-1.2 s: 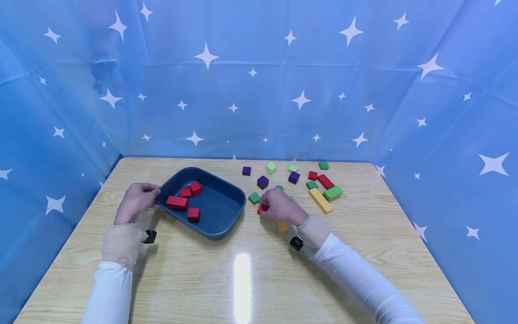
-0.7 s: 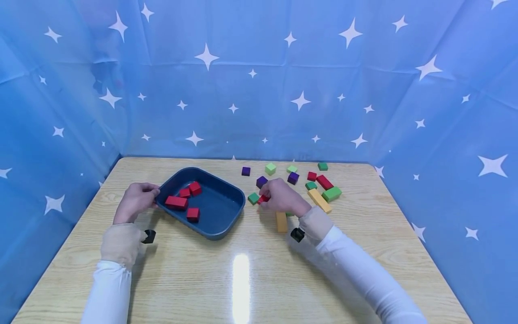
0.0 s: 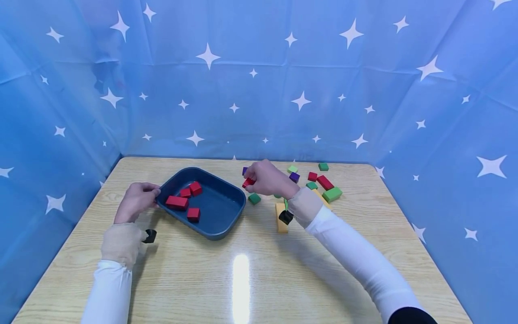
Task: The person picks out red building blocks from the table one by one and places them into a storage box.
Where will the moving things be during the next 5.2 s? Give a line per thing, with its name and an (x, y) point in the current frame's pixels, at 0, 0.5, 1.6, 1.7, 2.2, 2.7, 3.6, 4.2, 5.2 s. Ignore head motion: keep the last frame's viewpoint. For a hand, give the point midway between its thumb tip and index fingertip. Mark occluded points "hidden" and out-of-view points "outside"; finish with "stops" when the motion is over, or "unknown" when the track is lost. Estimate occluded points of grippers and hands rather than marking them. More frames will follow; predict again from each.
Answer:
small red block: (248, 183) (229, 182) (202, 207) (202, 210) (205, 220) (207, 223) stops
right hand: (251, 185) (231, 185) (206, 211) (206, 213) (210, 222) (212, 226) (209, 213) (233, 188) (288, 168)

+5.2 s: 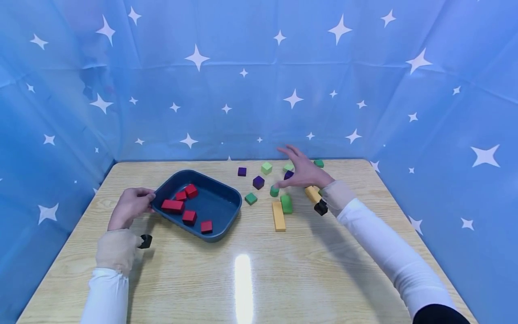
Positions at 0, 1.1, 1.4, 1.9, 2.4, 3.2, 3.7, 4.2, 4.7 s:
small red block: (307, 174) (307, 174) (307, 174) (306, 173) (309, 169) (290, 156) (256, 154) (224, 160) (203, 174)
right hand: (282, 167) (306, 168) (308, 171) (310, 173) (310, 172) (291, 161) (258, 157) (225, 163) (206, 179)

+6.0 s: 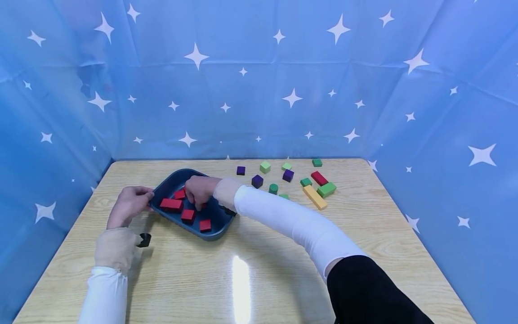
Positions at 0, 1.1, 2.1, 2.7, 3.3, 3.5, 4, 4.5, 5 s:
right hand: (201, 207) (194, 199) (245, 164) (290, 157) (312, 161) (317, 164) (323, 173) (324, 180) (323, 178)

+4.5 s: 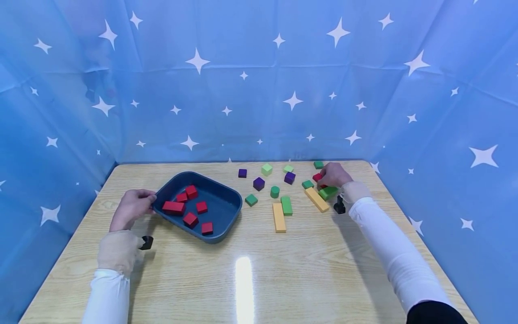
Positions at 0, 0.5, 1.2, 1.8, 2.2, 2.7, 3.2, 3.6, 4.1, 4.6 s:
long red block: (321, 180) (320, 176) (304, 166) (279, 163) (261, 167) (237, 177) (212, 195) (211, 207) (215, 215) (214, 214)
right hand: (326, 182) (324, 180) (310, 167) (286, 164) (268, 169) (243, 179) (219, 196) (219, 208) (223, 216) (219, 216)

